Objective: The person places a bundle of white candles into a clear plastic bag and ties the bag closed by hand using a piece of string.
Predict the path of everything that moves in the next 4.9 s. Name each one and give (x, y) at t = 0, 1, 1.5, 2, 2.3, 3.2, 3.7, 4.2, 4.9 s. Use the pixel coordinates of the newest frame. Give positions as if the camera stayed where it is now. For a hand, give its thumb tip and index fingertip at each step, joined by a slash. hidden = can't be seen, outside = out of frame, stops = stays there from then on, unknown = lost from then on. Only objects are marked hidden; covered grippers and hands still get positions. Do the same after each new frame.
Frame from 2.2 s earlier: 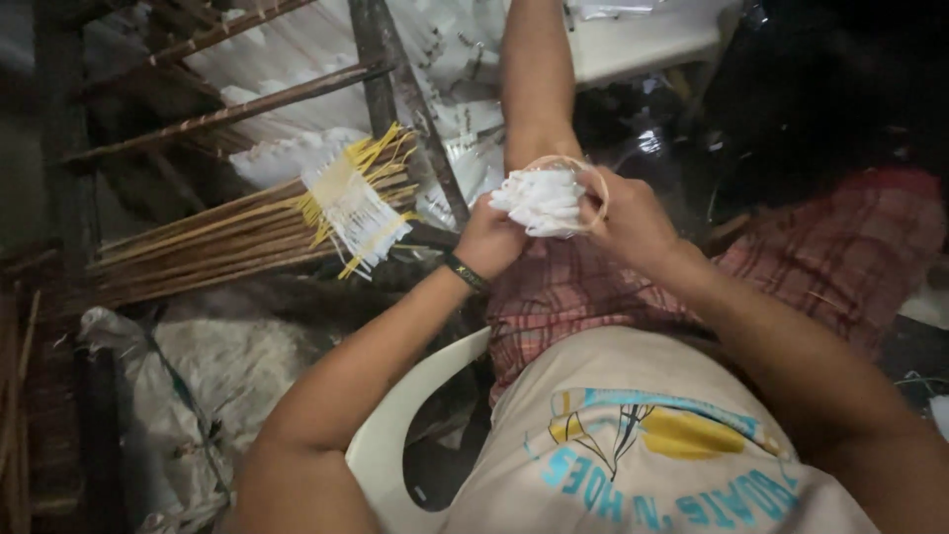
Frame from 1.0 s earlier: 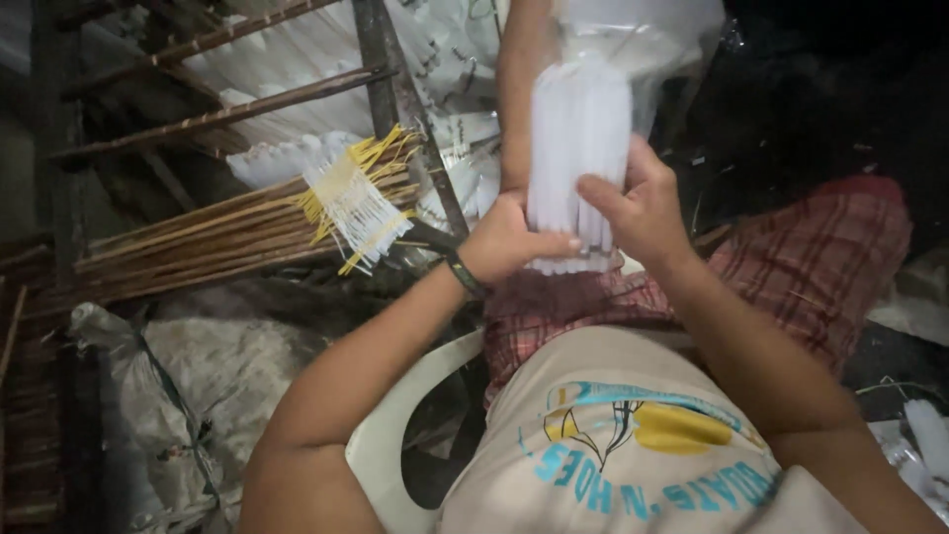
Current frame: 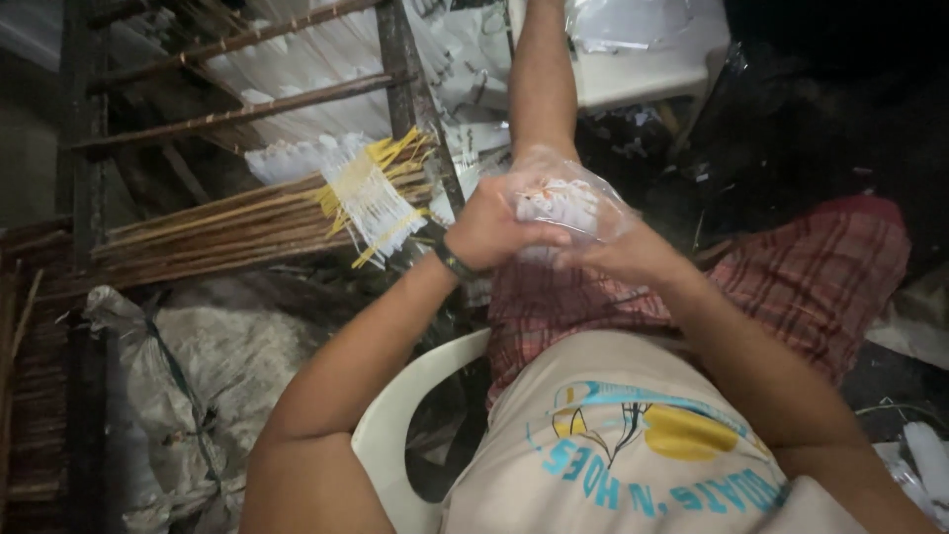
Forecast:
bundle of white candles: (556, 217) (559, 218) (578, 239) (575, 218) (573, 208) (580, 216) (566, 236) (566, 236) (582, 231)
clear plastic bag: (560, 208) (565, 204) (578, 231) (622, 201) (566, 216) (573, 220) (561, 239) (556, 243) (575, 235)
piece of thin tan string: hidden hidden hidden hidden hidden hidden hidden (815, 319) (810, 286)
left hand: (581, 242)/(575, 186) (565, 261)/(566, 204) (577, 215)/(570, 210) (609, 183)/(615, 166) (534, 244)/(533, 273) (499, 277)/(491, 277) (509, 290)/(499, 302) (505, 282)/(484, 299) (526, 273)/(514, 296)
right hand: (542, 265)/(545, 212) (551, 259)/(542, 236) (579, 236)/(576, 193) (605, 191)/(615, 201) (514, 293)/(517, 279) (513, 237)/(525, 222) (775, 279)/(771, 258) (810, 326)/(825, 318) (826, 313)/(830, 314)

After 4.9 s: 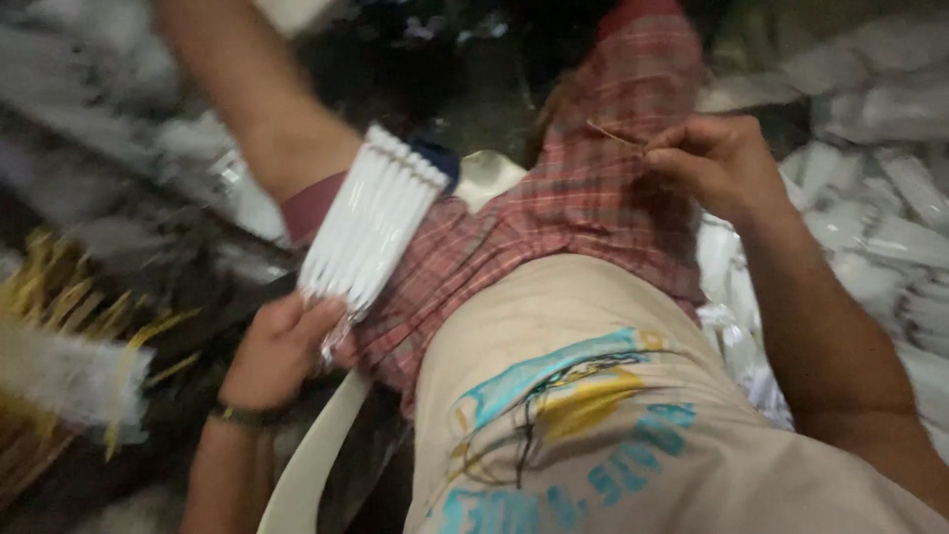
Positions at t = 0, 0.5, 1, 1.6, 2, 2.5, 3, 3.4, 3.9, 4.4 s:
bundle of white candles: (371, 220) (343, 221) (337, 227) (359, 219) (373, 275) (328, 241) (348, 246) (361, 243) (380, 288) (268, 299)
clear plastic bag: (366, 228) (342, 243) (334, 242) (355, 235) (362, 284) (318, 259) (324, 269) (331, 269) (375, 291) (258, 306)
piece of thin tan string: (620, 139) (355, 280) hidden hidden hidden (294, 356) (320, 367) (301, 345) (302, 361) (302, 377)
left hand: (340, 306)/(346, 338) (331, 256)/(344, 256) (340, 285)/(337, 302) (321, 317)/(319, 324) (303, 350)/(302, 329) (296, 307)/(302, 328) (313, 296)/(313, 317) (332, 295)/(331, 314) (335, 343)/(332, 333) (245, 335)/(254, 343)
right hand: (646, 160)/(649, 160) (379, 280)/(386, 274) (352, 264)/(346, 270) (316, 280)/(301, 280) (301, 309)/(304, 313) (300, 340)/(305, 325) (319, 356)/(324, 351) (315, 367)/(331, 357) (271, 318)/(269, 312) (274, 375)/(253, 372)

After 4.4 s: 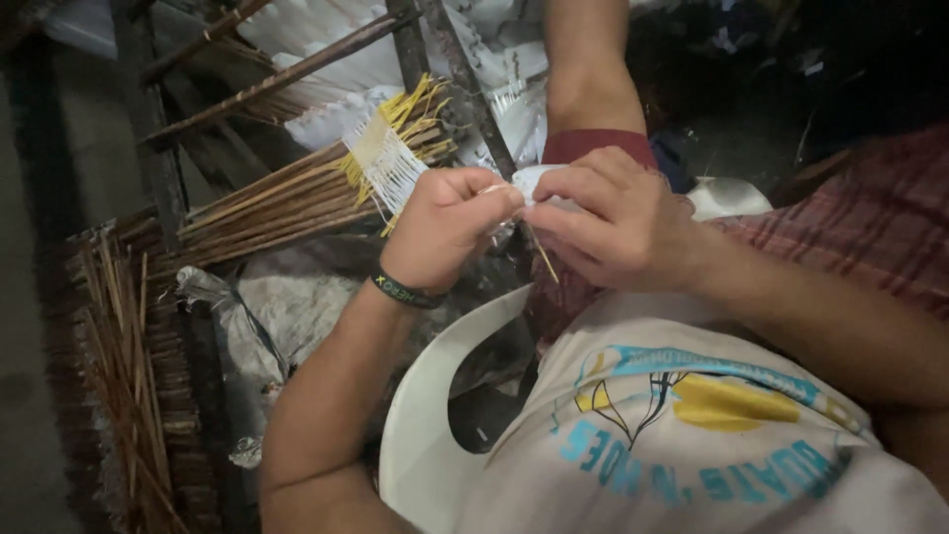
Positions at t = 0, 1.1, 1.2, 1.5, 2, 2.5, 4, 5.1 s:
bundle of white candles: (546, 184) (551, 192) (561, 186) (560, 183) (593, 233) (588, 238) (591, 239) (593, 244)
clear plastic bag: (537, 185) (543, 194) (554, 187) (552, 185) (586, 229) (584, 232) (589, 233) (593, 240)
piece of thin tan string: (540, 249) (521, 209) (526, 207) (536, 202) (556, 193) (571, 193) (596, 195) (589, 176)
left hand: (517, 200)/(517, 210) (517, 193)/(518, 208) (531, 192)/(532, 202) (535, 185)/(537, 197) (552, 208)/(548, 231) (564, 209)/(536, 206) (574, 206)/(571, 204) (591, 191)/(585, 198)
right hand: (533, 233)/(524, 222) (544, 233)/(548, 217) (531, 244)/(526, 239) (536, 230)/(536, 227) (575, 182)/(577, 184) (581, 179)/(581, 183) (594, 176)/(596, 175) (598, 183)/(603, 172)

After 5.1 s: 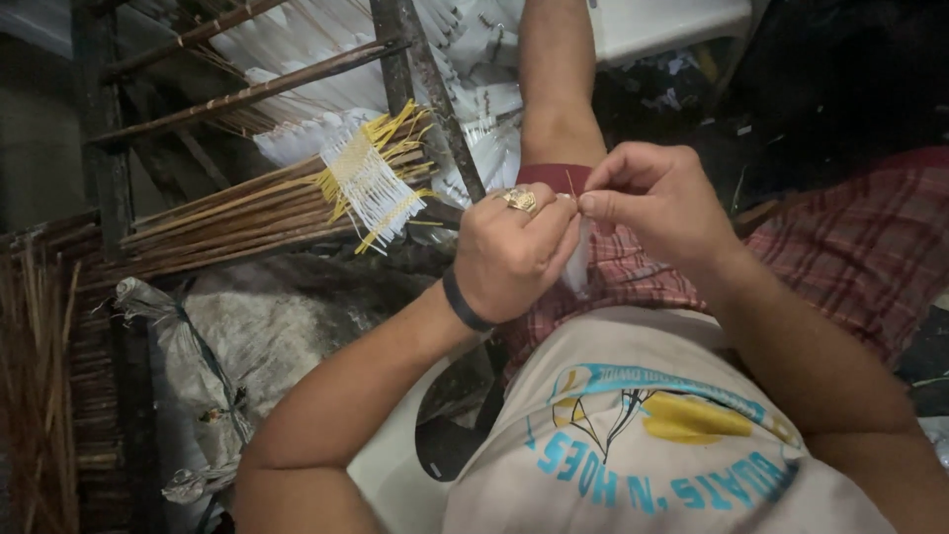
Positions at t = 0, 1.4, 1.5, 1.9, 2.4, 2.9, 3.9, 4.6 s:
bundle of white candles: (574, 260) (555, 247) (552, 248) (555, 257) (561, 266) (563, 264) (548, 249) (561, 261)
clear plastic bag: (574, 255) (555, 243) (552, 243) (555, 252) (561, 263) (563, 259) (546, 243) (561, 258)
piece of thin tan string: (572, 196) (558, 233) (560, 227) (567, 223) (568, 215) (569, 208) (555, 236) (569, 211)
left hand: (576, 208)/(570, 215) (534, 184)/(521, 188) (545, 182)/(533, 187) (561, 211)/(562, 203) (566, 217)/(568, 216) (560, 213)/(562, 215) (520, 178)/(519, 179) (568, 214)/(572, 211)
right hand: (578, 204)/(583, 194) (574, 237)/(576, 240) (569, 232)/(569, 233) (568, 239)/(563, 230) (572, 211)/(565, 214) (577, 208)/(561, 210) (573, 229)/(563, 241) (575, 212)/(564, 221)

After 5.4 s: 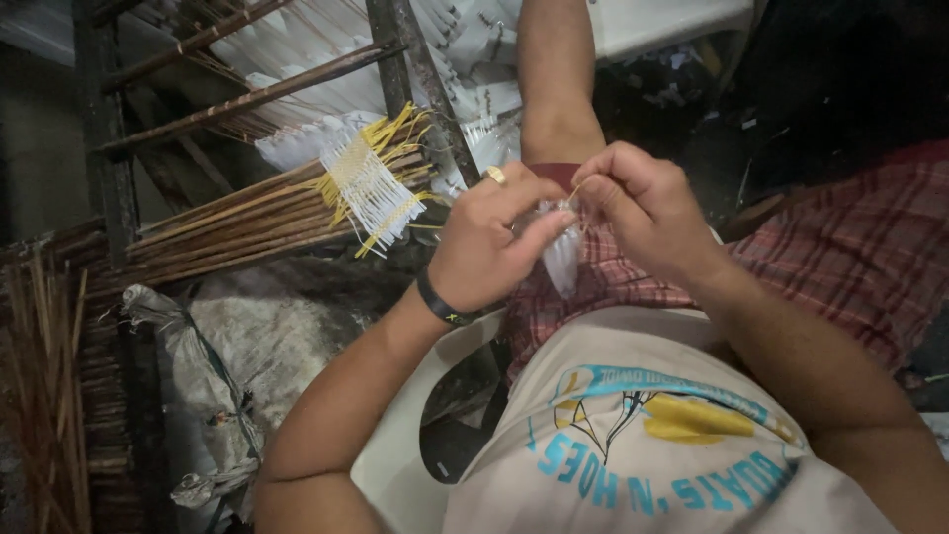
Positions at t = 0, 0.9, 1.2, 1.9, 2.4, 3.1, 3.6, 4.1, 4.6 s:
piece of thin tan string: (575, 200) (568, 210) (566, 212) (563, 217) (561, 220) (565, 212) (568, 206) (572, 205) (587, 195)
left hand: (570, 208)/(562, 205) (564, 206)/(564, 210) (564, 208)/(564, 216) (574, 210)/(582, 215) (531, 188)/(527, 197) (553, 211)/(552, 210) (564, 217)/(564, 216) (537, 193)/(535, 201) (567, 205)/(570, 202)
right hand: (577, 178)/(569, 190) (573, 216)/(563, 220) (573, 203)/(574, 201) (580, 214)/(585, 234) (574, 210)/(570, 227) (572, 210)/(568, 218) (571, 210)/(569, 218) (578, 196)/(575, 211) (587, 194)/(580, 171)

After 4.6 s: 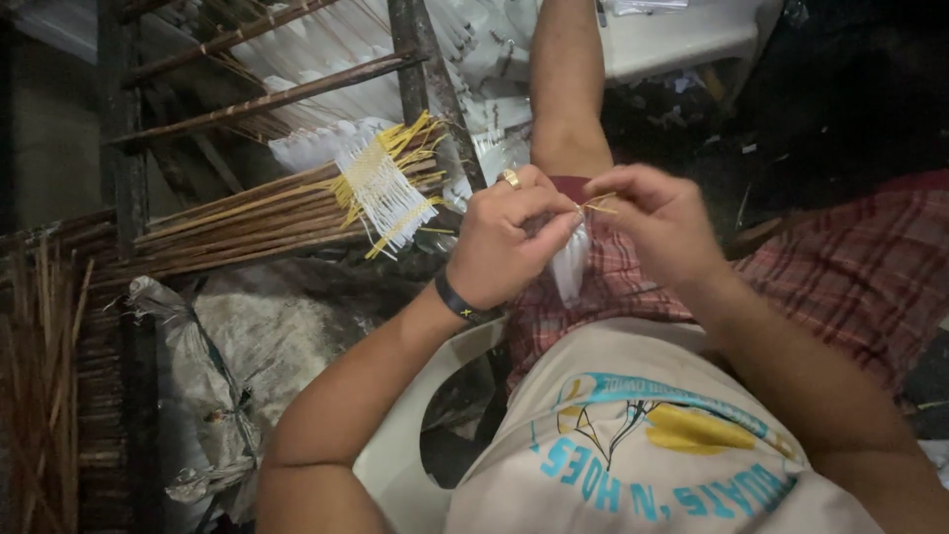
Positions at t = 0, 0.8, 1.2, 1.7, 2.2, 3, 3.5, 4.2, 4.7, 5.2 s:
bundle of white candles: (569, 263) (569, 269) (571, 269) (576, 267) (576, 271) (625, 174) (676, 178) hidden hidden hidden
clear plastic bag: (569, 258) (569, 266) (571, 265) (578, 263) (577, 268) (635, 158) (687, 164) hidden hidden hidden
piece of thin tan string: (595, 205) (590, 214) (588, 219) (586, 219) (584, 222) hidden hidden hidden hidden hidden
left hand: (576, 212)/(578, 210) (575, 215)/(576, 215) (578, 216)/(580, 225) (583, 216)/(591, 211) (578, 219)/(576, 221) (586, 218)/(584, 171) (571, 305)/(565, 288) (576, 309)/(561, 297) (597, 295)/(603, 288) (613, 283)/(642, 278)
right hand: (594, 204)/(588, 182) (584, 219)/(574, 222) (592, 216)/(589, 207) (596, 220)/(595, 233) (590, 217)/(585, 229) (625, 170)/(646, 141) (667, 138)/(679, 153) (617, 139)/(620, 144) (559, 45)/(567, 38) (295, 75)/(291, 72)

